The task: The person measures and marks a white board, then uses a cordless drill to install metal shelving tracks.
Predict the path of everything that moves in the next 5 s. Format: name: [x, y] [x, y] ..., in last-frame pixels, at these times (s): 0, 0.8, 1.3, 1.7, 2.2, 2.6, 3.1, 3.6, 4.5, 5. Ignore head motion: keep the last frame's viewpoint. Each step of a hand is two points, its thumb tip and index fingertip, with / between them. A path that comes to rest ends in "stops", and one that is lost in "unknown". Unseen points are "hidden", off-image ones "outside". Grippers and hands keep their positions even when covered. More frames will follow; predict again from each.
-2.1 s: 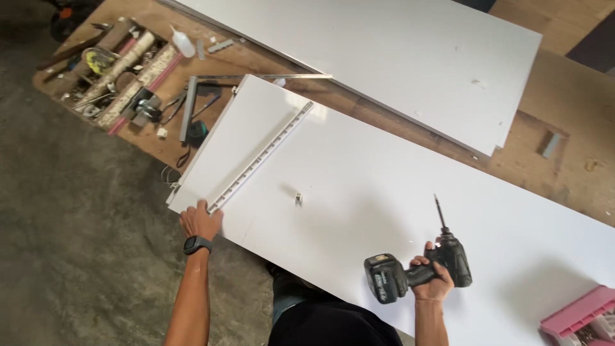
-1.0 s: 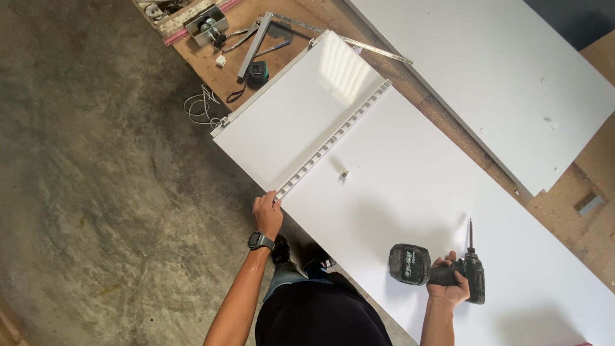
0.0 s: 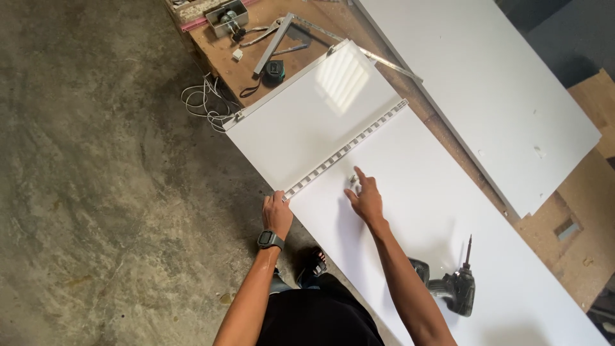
small white plastic block: [354, 182] [294, 187] [289, 188] [304, 185] stops
right hand: [347, 190]/[359, 166] [290, 186]/[291, 180] [287, 186]/[290, 185] [298, 187]/[303, 172] [355, 138]/[376, 127] [390, 248]/[397, 239] [449, 301]/[439, 304] [421, 240]/[432, 236] [373, 130]/[383, 124] [376, 137]/[390, 134]

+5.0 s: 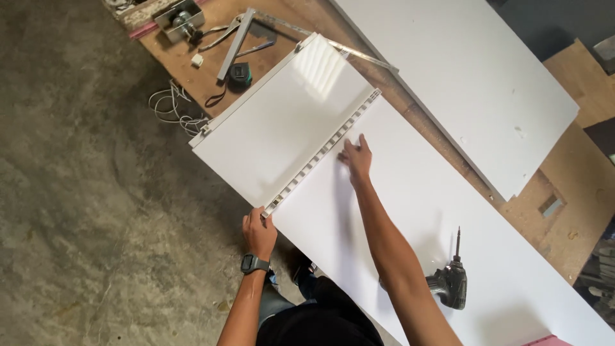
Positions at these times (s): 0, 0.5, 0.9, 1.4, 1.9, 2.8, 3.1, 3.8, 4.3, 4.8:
black cordless drill: [438, 284] [438, 284] [430, 273] [430, 273] [430, 274] [393, 267] [331, 251] [316, 245] [310, 238] [306, 233]
white slotted track strip: [322, 152] [332, 151] [330, 143] [332, 142] [331, 143] [325, 152] [319, 155] [313, 162] [315, 158] [314, 155]
left hand: [269, 215]/[265, 208] [264, 213]/[255, 206] [279, 185]/[273, 189] [281, 196]/[277, 187] [263, 207]/[265, 213] [267, 213]/[267, 218] [260, 219]/[263, 217] [258, 225]/[266, 220] [262, 222]/[269, 217] [256, 220]/[269, 214]
right hand: [345, 140]/[361, 134] [430, 309]/[427, 307] [452, 269]/[436, 262] [452, 270]/[437, 262] [449, 270]/[437, 260] [381, 264]/[382, 224] [321, 252]/[314, 220] [306, 242]/[303, 224] [301, 237]/[299, 225] [300, 234]/[296, 218]

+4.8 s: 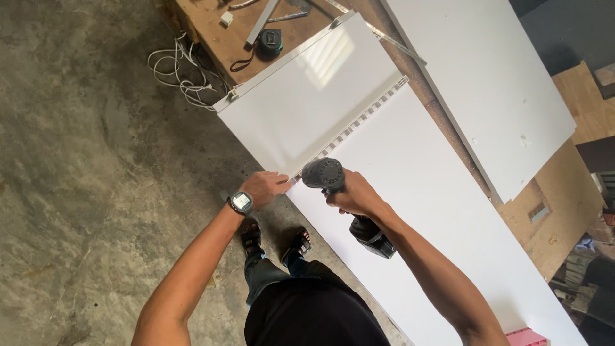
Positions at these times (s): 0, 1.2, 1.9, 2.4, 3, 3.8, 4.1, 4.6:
black cordless drill: [344, 200] [349, 195] [348, 192] [351, 186] [354, 181] [354, 180] [351, 176] [350, 177]
white slotted track strip: [350, 129] [359, 130] [361, 128] [364, 128] stops
left hand: [278, 184]/[292, 181] [280, 183]/[290, 180] [282, 181]/[291, 178] [283, 179]/[294, 175] [280, 177]/[292, 173] [282, 175]/[291, 172] stops
right hand: [331, 202]/[327, 186] [338, 198]/[330, 177] [339, 195]/[331, 172] [343, 194]/[325, 154] [335, 189]/[324, 150] [338, 187]/[326, 153] [339, 184]/[321, 154] [336, 186]/[318, 155]

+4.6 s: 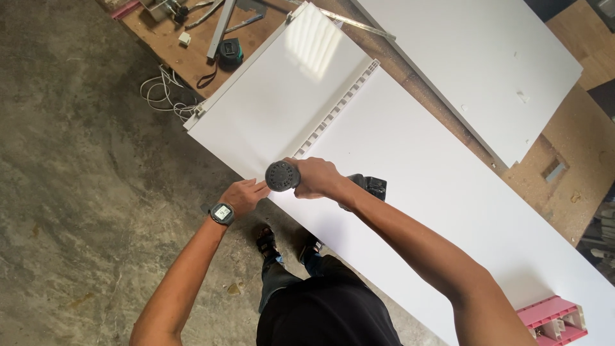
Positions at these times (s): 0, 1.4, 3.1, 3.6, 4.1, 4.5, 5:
black cordless drill: [317, 182] [316, 189] hidden [460, 264] [434, 282] [365, 281] [368, 284]
white slotted track strip: [326, 123] [322, 146] hidden [318, 144] stops
left hand: [260, 192]/[266, 188] [257, 209]/[264, 203] [231, 289]/[227, 285] [217, 270]/[220, 266] [282, 233]/[288, 230] [297, 214]/[305, 218] [304, 220]/[315, 220]
right hand: [304, 195]/[281, 168] [305, 209]/[289, 190] unknown

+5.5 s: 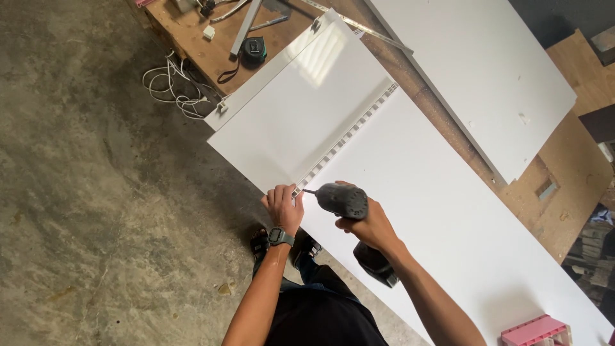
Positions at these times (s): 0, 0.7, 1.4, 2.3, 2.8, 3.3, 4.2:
black cordless drill: [357, 223] [349, 208] [351, 205] [350, 199] [347, 196] [347, 186] [471, 244]
left hand: [303, 193]/[295, 185] [300, 192]/[295, 188] [298, 193]/[293, 190] [297, 192]/[295, 194] [296, 193]/[295, 192] [297, 194]/[293, 195] [283, 198]/[302, 181]
right hand: [337, 228]/[336, 186] [333, 214]/[322, 181] [336, 213]/[314, 182] [336, 208]/[312, 182] [335, 206]/[309, 182] [333, 199]/[305, 184] [457, 238]/[477, 201]

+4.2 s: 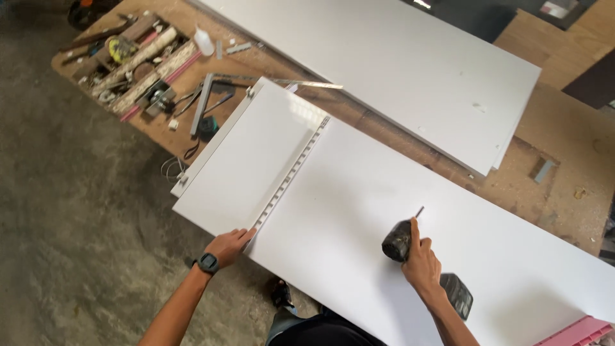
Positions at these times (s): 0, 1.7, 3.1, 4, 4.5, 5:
black cordless drill: [423, 264] hidden [407, 281] stops
small white plastic block: [173, 124] [173, 118] [318, 135] stops
left hand: [238, 247]/[253, 229] [179, 126]/[177, 119] [322, 145]/[318, 138] [309, 184]/[310, 161] [308, 177]/[307, 162] [316, 160]/[316, 135]

